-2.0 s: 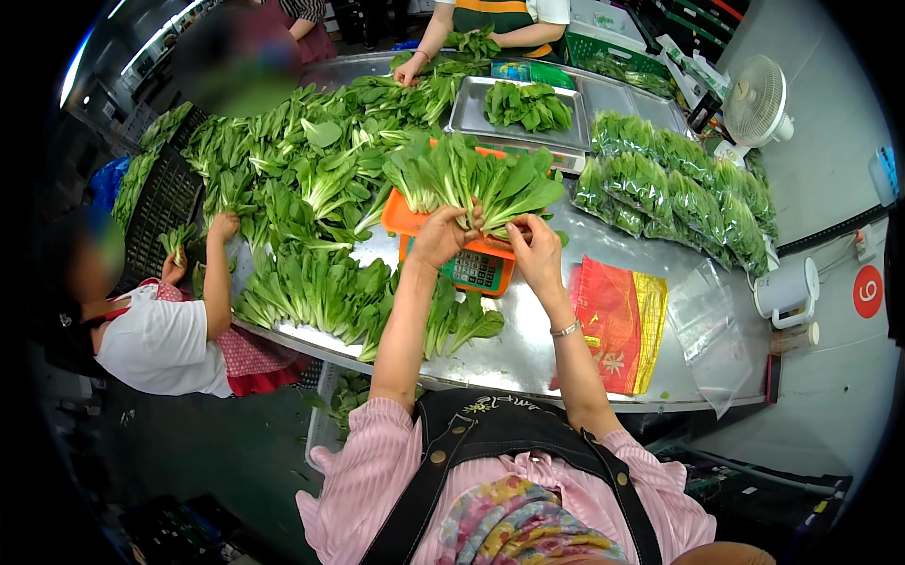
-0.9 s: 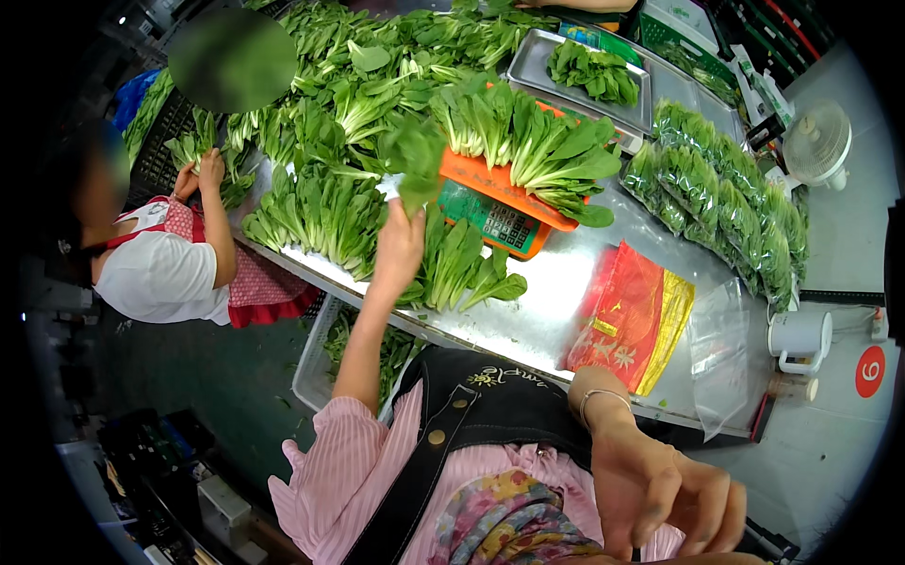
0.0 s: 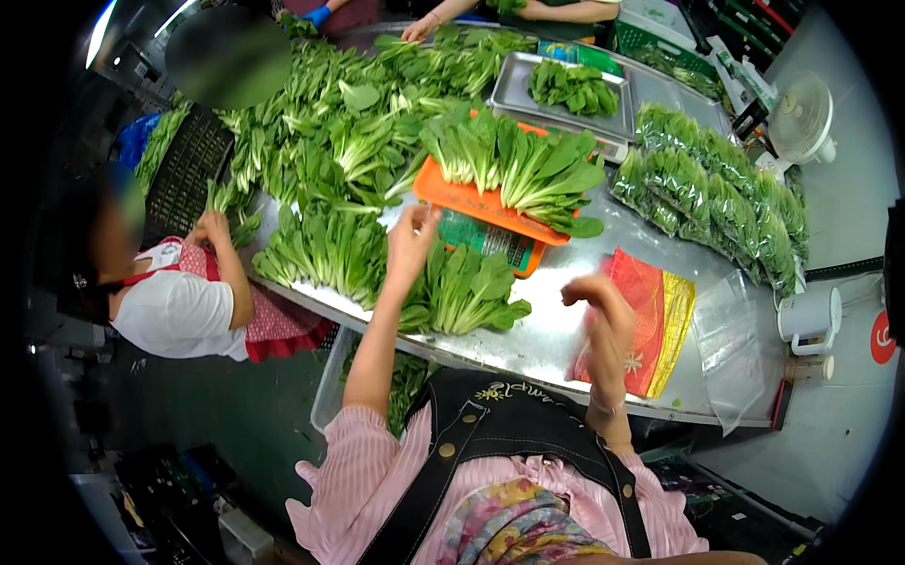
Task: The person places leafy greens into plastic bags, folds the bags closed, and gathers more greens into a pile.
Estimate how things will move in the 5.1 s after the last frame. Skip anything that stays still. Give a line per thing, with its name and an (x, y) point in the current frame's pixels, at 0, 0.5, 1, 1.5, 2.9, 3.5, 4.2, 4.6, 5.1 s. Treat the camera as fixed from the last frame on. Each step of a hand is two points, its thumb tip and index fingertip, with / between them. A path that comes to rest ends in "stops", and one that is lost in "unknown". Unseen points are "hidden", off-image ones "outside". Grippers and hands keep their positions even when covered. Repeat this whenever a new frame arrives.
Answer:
left hand: (441, 218)/(428, 215) (475, 154)/(438, 149) (467, 150)/(457, 147) (468, 143)/(421, 133) (524, 178)/(465, 138) (518, 166)/(455, 132) unknown
right hand: (580, 316)/(573, 305) (547, 210)/(563, 219) (550, 218)/(567, 226) (565, 226)/(570, 222) (552, 203)/(576, 184) (529, 155)/(517, 154) (548, 176)/(565, 176) (547, 183)/(549, 179) (533, 175)/(559, 160)

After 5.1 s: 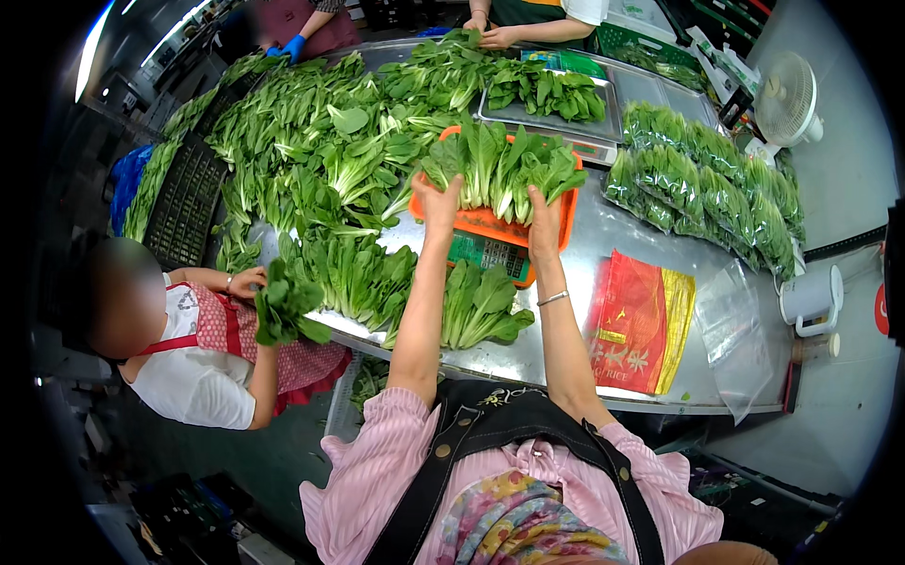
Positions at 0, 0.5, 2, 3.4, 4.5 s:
large bunch of bok choy: (499, 169) (503, 167) (512, 172) (624, 323) (621, 326)
left hand: (465, 174)/(422, 170) (486, 176)/(460, 159) (470, 173)/(481, 172) (610, 321)/(588, 302) (624, 366)/(587, 300)
right hand: (527, 188)/(551, 170) (514, 188)/(555, 171) (541, 190)/(541, 176) (623, 352)/(646, 335) (639, 332)/(616, 331)

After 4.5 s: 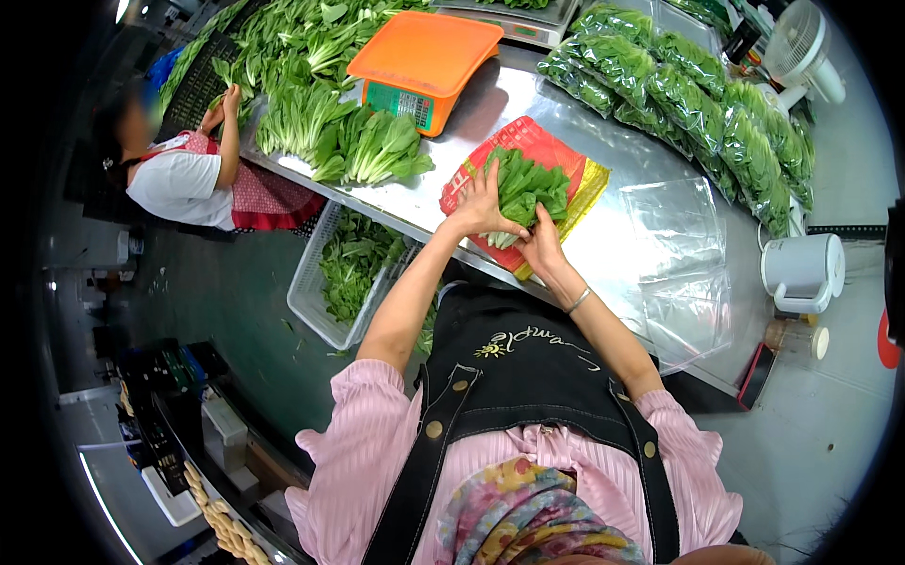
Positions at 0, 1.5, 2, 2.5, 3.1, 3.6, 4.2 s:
large bunch of bok choy: (523, 194) (520, 199) (477, 176) (496, 177) (485, 185) (493, 159) (506, 163)
red and yellow woven sack: (526, 191) (528, 200) (493, 178) (507, 186) (512, 186) (513, 161) (519, 167)
left hand: (521, 239)/(490, 160) (525, 233)/(499, 168) (502, 183)/(497, 147) (498, 205)/(489, 155) (474, 166)/(462, 148) (493, 145)/(487, 145) (499, 197)/(495, 161)
right hand: (540, 203)/(521, 200) (571, 251)/(565, 234) (500, 185)/(492, 180) (506, 190)/(502, 185) (513, 194)/(510, 189) (519, 172)/(514, 156) (492, 199)/(484, 149)

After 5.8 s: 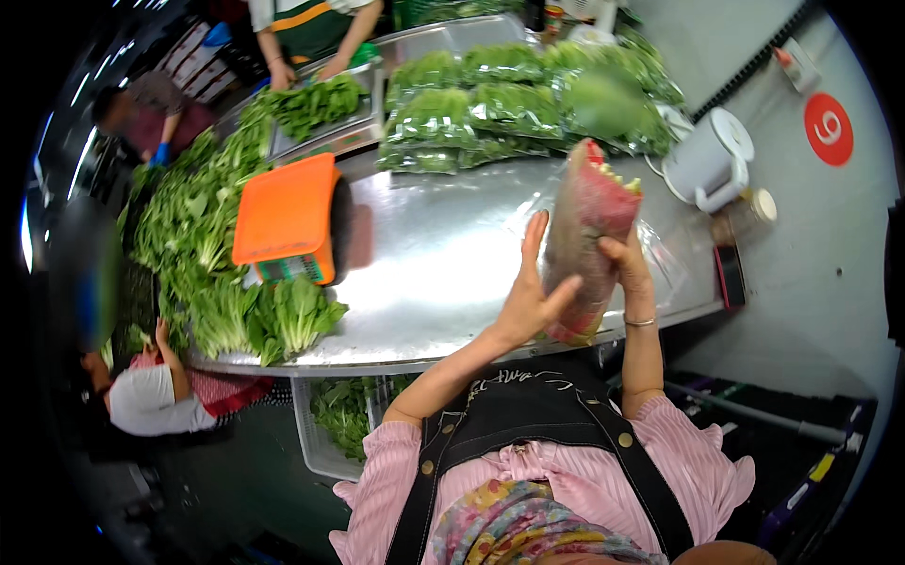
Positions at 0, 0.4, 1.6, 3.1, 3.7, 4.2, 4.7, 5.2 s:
large bunch of bok choy: (594, 233) (689, 281) (677, 284) (589, 275) (488, 251) (563, 264) (489, 288) (505, 269)
red and yellow woven sack: (590, 243) (682, 290) (671, 294) (592, 288) (494, 257) (567, 274) (497, 299) (512, 282)
clear plastic bag: (622, 240) (587, 237) (595, 228) (445, 153) (366, 206) (450, 271) (426, 247) (426, 247)
left hand: (574, 281)/(540, 221) (621, 290)/(612, 267) (560, 227)/(551, 201) (367, 148)/(377, 146) (413, 262)/(413, 256) (479, 300)/(463, 279) (470, 302)/(480, 276) (502, 273)/(492, 240)
right hand: (600, 247)/(599, 197) (693, 280)/(704, 254) (687, 278)/(688, 257) (588, 281)/(580, 229) (439, 221)/(428, 196) (551, 273)/(554, 214) (480, 310)/(502, 232) (500, 297)/(502, 233)

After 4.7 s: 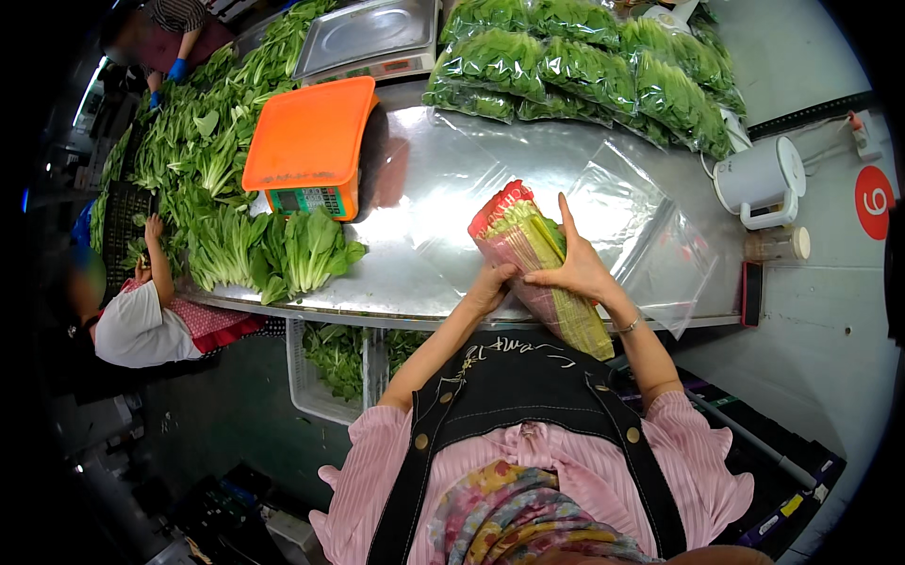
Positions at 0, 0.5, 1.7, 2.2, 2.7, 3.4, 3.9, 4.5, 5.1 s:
large bunch of bok choy: (537, 254) (562, 239) (549, 279) (543, 237) (510, 216) (499, 186) (498, 185) (487, 185) (491, 206)
red and yellow woven sack: (543, 268) (566, 256) (564, 288) (555, 247) (517, 226) (508, 200) (506, 197) (496, 198) (499, 223)
clear plastic bag: (495, 198) (495, 198) (533, 213) (496, 187) (440, 189) (453, 175) (467, 179) (452, 179) (475, 199)
left hand: (514, 267)/(523, 237) (561, 245)/(548, 204) (498, 251)/(494, 252) (482, 216)/(483, 215) (496, 191)/(495, 184) (488, 223)/(444, 188) (485, 202)/(464, 179) (470, 202)/(455, 184) (517, 239)/(519, 232)
right hand: (528, 279)/(562, 198) (554, 270)/(562, 199) (545, 305)/(534, 243) (515, 249)/(517, 192) (483, 220)/(490, 174) (475, 187)/(499, 133) (479, 181)/(499, 141) (467, 181)/(477, 146) (470, 205)/(478, 147)

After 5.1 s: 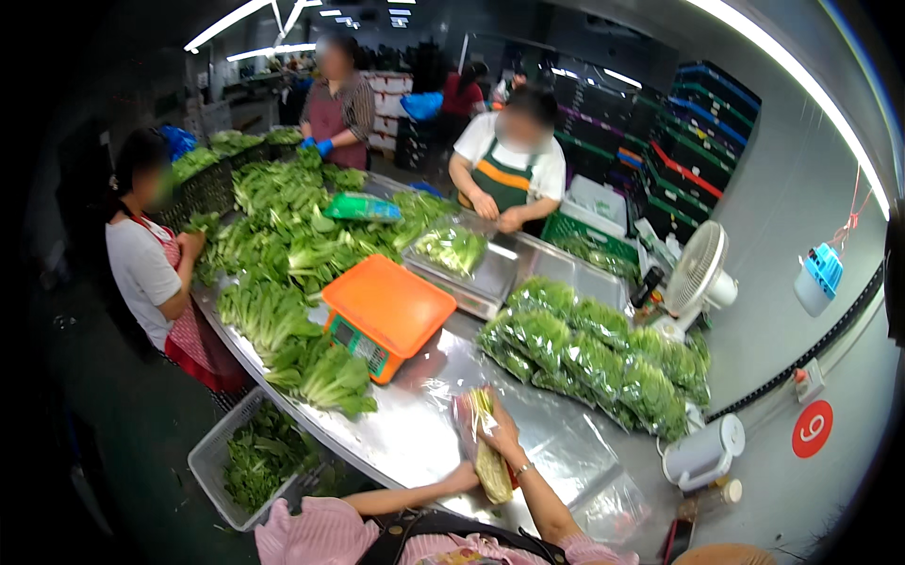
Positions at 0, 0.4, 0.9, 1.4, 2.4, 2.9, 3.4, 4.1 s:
large bunch of bok choy: (485, 431) (468, 418) (457, 418) (467, 414) (485, 438) (477, 431) (474, 417) (478, 444)
red and yellow woven sack: (485, 445) (471, 434) (459, 434) (469, 425) (493, 446) (485, 437) (471, 422) (492, 426)
clear plastic bag: (478, 421) (468, 410) (449, 400) (470, 413) (508, 444) (515, 447) (479, 421) (482, 441)
left hand: (487, 466)/(489, 463) (474, 483)/(478, 484) (469, 449)/(481, 420) (509, 479)/(515, 471) (564, 435)/(564, 425) (485, 453)/(489, 397) (461, 427)/(466, 406) (472, 438)/(473, 404)
right hand: (471, 424)/(497, 388) (453, 416)/(481, 376) (442, 418)/(469, 380) (445, 416)/(478, 381) (479, 434)/(461, 421) (484, 416)/(482, 403) (495, 431)/(493, 428) (484, 428)/(490, 430)

